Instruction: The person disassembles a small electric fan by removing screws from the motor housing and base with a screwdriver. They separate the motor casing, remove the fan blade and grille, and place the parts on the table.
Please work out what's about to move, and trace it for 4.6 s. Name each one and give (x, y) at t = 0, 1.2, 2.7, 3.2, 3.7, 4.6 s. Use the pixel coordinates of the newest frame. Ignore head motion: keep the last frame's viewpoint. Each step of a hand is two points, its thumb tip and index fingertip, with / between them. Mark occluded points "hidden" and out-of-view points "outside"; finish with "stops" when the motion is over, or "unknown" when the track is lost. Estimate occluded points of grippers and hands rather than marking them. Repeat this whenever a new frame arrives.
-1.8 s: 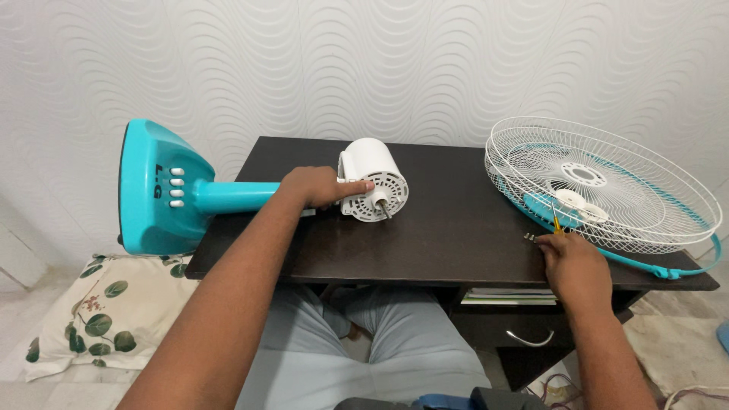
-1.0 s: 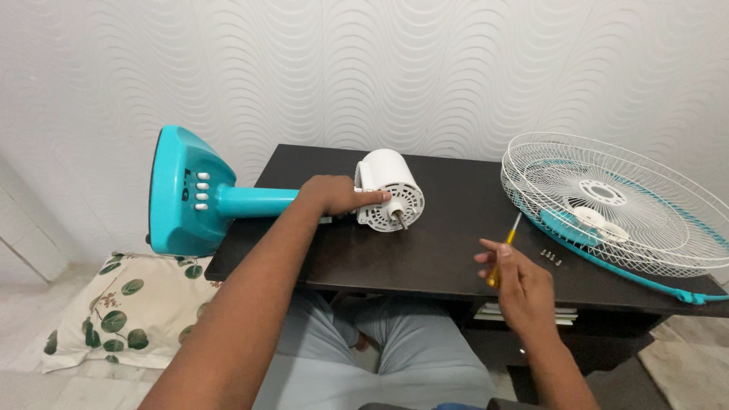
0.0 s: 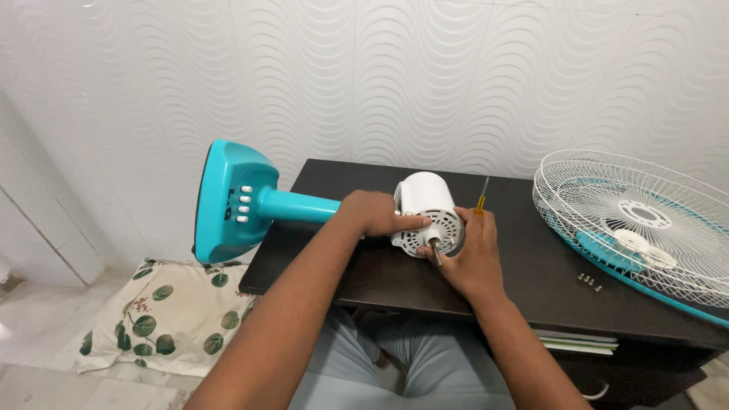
teal fan stand with white motor: (314, 210) (339, 191) (373, 193) (339, 174) (312, 203) (322, 186)
yellow-handled screwdriver: (480, 206) (486, 215) (539, 234) (487, 216) (465, 224) (478, 218)
round white perforated motor cover: (432, 232) (439, 240) (482, 247) (436, 243) (407, 226) (422, 240)
left hand: (427, 228)/(385, 224) (440, 197)/(403, 221) (429, 219)/(430, 193) (400, 195)/(407, 183) (351, 193)/(377, 185) (385, 195)/(385, 187)
right hand: (420, 250)/(460, 211) (431, 251)/(464, 215) (498, 227)/(516, 222) (429, 243)/(465, 216) (421, 248)/(443, 219) (435, 240)/(450, 225)

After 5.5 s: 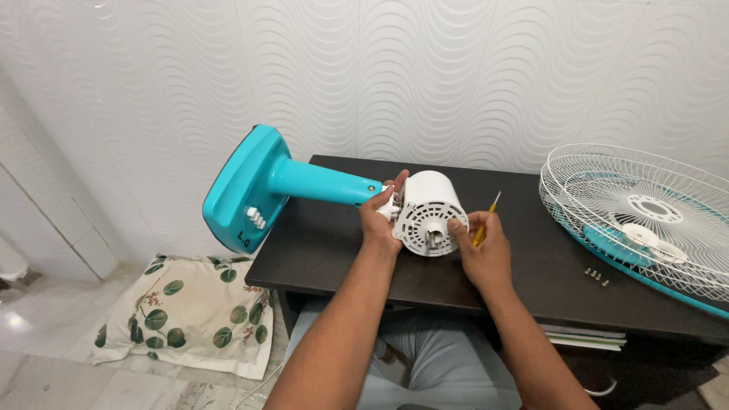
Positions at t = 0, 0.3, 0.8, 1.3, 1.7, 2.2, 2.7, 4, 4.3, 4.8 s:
teal fan stand with white motor: (331, 186) (336, 180) (352, 170) (347, 158) (347, 146) (345, 139) (346, 139) (343, 144) stops
yellow-handled screwdriver: (486, 219) (486, 227) (484, 221) (483, 214) (472, 242) (486, 260) (484, 253) (487, 254) (488, 255) (482, 243)
round white perforated motor cover: (433, 229) (442, 222) (466, 204) (435, 211) (423, 205) (430, 209) (433, 210) (431, 203) stops
left hand: (390, 189)/(390, 184) (395, 183)/(402, 176) (408, 181)/(424, 178) (397, 180)/(413, 176) (391, 172)/(409, 169) (396, 172)/(412, 166) (399, 173)/(413, 168) (394, 170)/(411, 166) stops
right hand: (451, 218)/(468, 221) (470, 212)/(466, 236) (501, 198)/(488, 221) (465, 215)/(465, 236) (463, 247)/(482, 221) (477, 254)/(474, 255) (474, 242)/(473, 249) (497, 246)/(484, 251) (486, 250)/(484, 256) (484, 231)/(479, 247)

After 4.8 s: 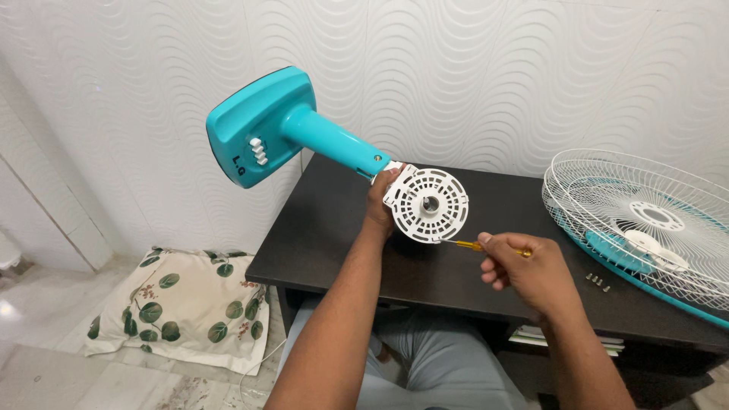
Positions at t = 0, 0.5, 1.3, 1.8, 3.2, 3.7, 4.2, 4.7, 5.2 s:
teal fan stand with white motor: (342, 145) (333, 153) (325, 163) (333, 155) (340, 147) (338, 153) (339, 151) stops
yellow-handled screwdriver: (481, 247) (478, 251) (486, 219) (481, 218) (491, 209) (487, 221) (485, 219) (483, 218) (496, 226)
round white perforated motor cover: (429, 205) (432, 199) (423, 192) (430, 202) (439, 211) (439, 210) (444, 212) (442, 214) (449, 214)
left hand: (391, 171)/(407, 168) (390, 170)/(404, 169) (380, 169)/(397, 168) (390, 172)/(403, 169) (400, 177)/(409, 168) (400, 177)/(409, 168) (403, 178)/(412, 168) (404, 182)/(413, 168) (410, 183)/(413, 170)
right hand: (483, 235)/(477, 251) (491, 249)/(477, 259) (502, 225)/(496, 221) (492, 223)/(486, 224) (501, 208)/(497, 224) (486, 232)/(488, 239) (482, 217)/(481, 214) (466, 217)/(480, 214) (461, 224)/(483, 218)

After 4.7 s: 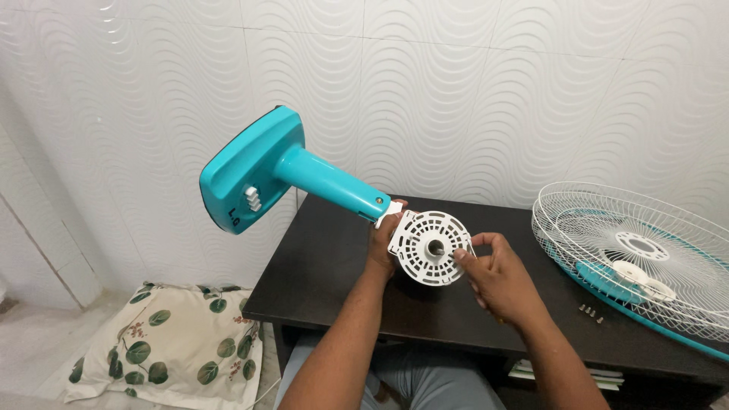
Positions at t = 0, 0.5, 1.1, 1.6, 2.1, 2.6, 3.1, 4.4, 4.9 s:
yellow-handled screwdriver: (474, 253) (486, 260) (489, 255) (512, 306) stops
round white perforated motor cover: (434, 247) (440, 248) (441, 245) (443, 253) (445, 254) (446, 255) (451, 253) (425, 266) (415, 271)
left hand: (396, 215)/(405, 202) (402, 217)/(405, 203) (402, 216)/(405, 204) (403, 220)/(410, 206) (404, 220)/(411, 209) (406, 220)/(414, 213) (407, 222)/(410, 208) (410, 215)/(409, 211) (407, 214)/(403, 210)
right hand: (457, 251)/(470, 247) (453, 258)/(473, 251) (461, 249)/(478, 239) (457, 247)/(471, 240) (463, 251)/(474, 241) (450, 277)/(470, 242) (453, 276)/(480, 232) (419, 269)/(426, 238) (401, 268)/(421, 242)

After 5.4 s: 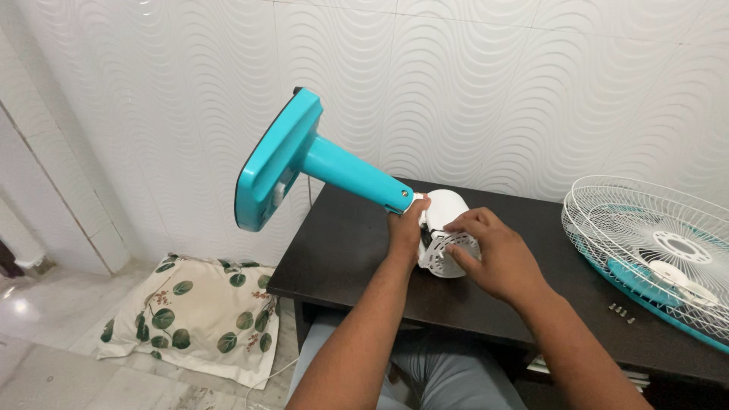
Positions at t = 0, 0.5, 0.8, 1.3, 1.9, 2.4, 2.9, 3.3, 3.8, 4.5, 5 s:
teal fan stand with white motor: (361, 177) (349, 192) (355, 183) (360, 177) stops
yellow-handled screwdriver: (557, 304) (557, 304) (557, 304) hidden hidden (511, 276) (512, 280) (512, 282) (504, 276) hidden hidden
right hand: (449, 250)/(449, 230) (470, 245)/(477, 219) (462, 251)/(474, 223) (460, 259)/(474, 240) (526, 263)/(538, 238) (512, 275)/(507, 268) (501, 282)/(503, 270) (501, 277)/(503, 270) (498, 280)/(498, 273) (485, 262)/(496, 269) (466, 255)/(501, 259)

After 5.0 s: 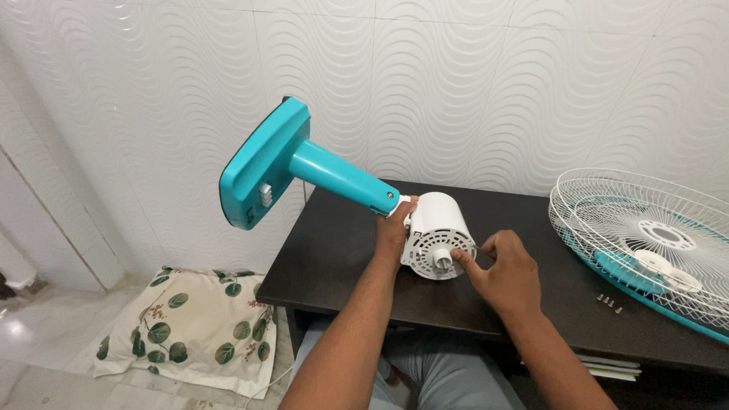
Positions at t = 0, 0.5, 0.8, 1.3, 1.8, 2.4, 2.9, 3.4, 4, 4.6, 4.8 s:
teal fan stand with white motor: (349, 180) (351, 180) (352, 180) (350, 181) (348, 182) (344, 185) (354, 187) (357, 195) (357, 198) (354, 196) (351, 197)
left hand: (412, 206)/(413, 200) (415, 208)/(414, 201) (416, 210)/(415, 203) (414, 207)/(413, 201) (412, 205)/(410, 198) (409, 204)/(410, 198) (419, 207)/(418, 198) (419, 204)/(425, 208) (415, 222)/(403, 237) (403, 266)/(443, 203) (405, 275)/(438, 202)
right hand: (453, 256)/(488, 258) (452, 260)/(476, 246) (452, 270)/(470, 240) (455, 269)/(470, 246) (459, 269)/(481, 236) (458, 273)/(476, 251) (466, 251)/(486, 252) (470, 248)/(489, 256) stops

